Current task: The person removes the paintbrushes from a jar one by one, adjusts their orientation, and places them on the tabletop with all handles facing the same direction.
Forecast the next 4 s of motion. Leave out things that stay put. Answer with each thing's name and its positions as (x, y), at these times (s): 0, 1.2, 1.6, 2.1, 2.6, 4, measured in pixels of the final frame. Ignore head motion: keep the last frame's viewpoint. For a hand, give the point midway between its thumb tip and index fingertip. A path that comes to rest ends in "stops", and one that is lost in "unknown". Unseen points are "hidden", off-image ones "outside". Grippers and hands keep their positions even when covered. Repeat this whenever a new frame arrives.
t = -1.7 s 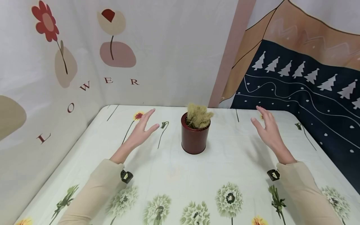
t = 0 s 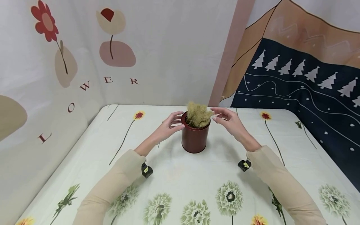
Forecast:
orange-handled paintbrush: (206, 117) (206, 115) (209, 112) (216, 106) (227, 101) (228, 125)
right hand: (208, 113) (208, 110) (215, 103) (227, 92) (242, 84) (231, 104)

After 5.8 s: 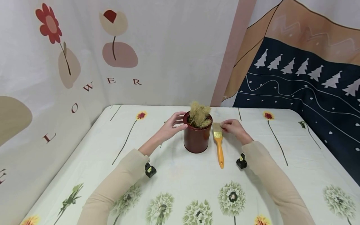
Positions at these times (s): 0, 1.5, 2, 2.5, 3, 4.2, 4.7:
orange-handled paintbrush: hidden hidden (204, 115) (204, 115) (205, 115) (210, 109) (219, 102)
right hand: (217, 125) (209, 112) (206, 111) (206, 114) (208, 110) (219, 93) (232, 84)

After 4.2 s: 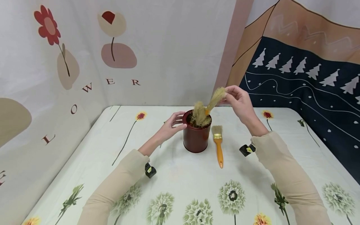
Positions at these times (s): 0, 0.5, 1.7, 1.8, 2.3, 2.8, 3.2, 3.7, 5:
orange-handled paintbrush: (209, 108) (218, 101) (237, 108) (237, 111) (237, 127) (235, 136) (235, 139) (234, 142) (233, 143)
right hand: (218, 92) (230, 83) (247, 88) (245, 92) (239, 107) (235, 117) (233, 122) (232, 126) (227, 120)

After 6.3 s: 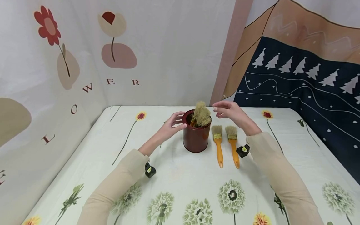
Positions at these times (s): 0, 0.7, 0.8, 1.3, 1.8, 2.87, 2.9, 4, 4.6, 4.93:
orange-handled paintbrush: (197, 116) (197, 116) (197, 116) (197, 116) (197, 116) (197, 112) (197, 112) (208, 102) (216, 94) (223, 90)
right hand: (209, 108) (205, 104) (203, 104) (200, 103) (199, 104) (204, 98) (204, 97) (219, 83) (233, 74) (241, 72)

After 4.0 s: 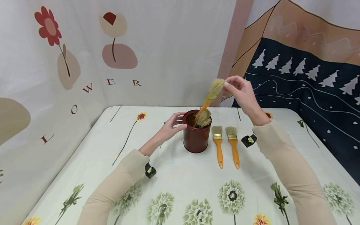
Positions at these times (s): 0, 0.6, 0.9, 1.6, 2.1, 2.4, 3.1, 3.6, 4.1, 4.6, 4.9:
orange-handled paintbrush: (208, 103) (217, 95) (224, 91) (235, 95) (239, 106) (242, 113) (250, 125) (252, 133) (252, 138) (252, 142) (251, 144)
right hand: (220, 83) (234, 75) (241, 72) (250, 75) (247, 85) (248, 90) (252, 102) (251, 109) (249, 116) (248, 120) (248, 123)

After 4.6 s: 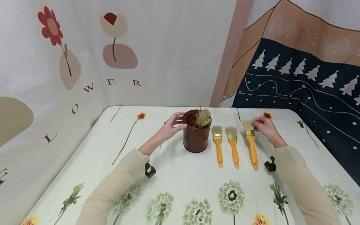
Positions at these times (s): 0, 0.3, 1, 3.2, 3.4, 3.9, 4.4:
orange-handled paintbrush: (251, 142) (251, 144) (250, 146) (251, 152) stops
right hand: (248, 120) (248, 123) (246, 127) (215, 116) (211, 114) (205, 110) (203, 111)

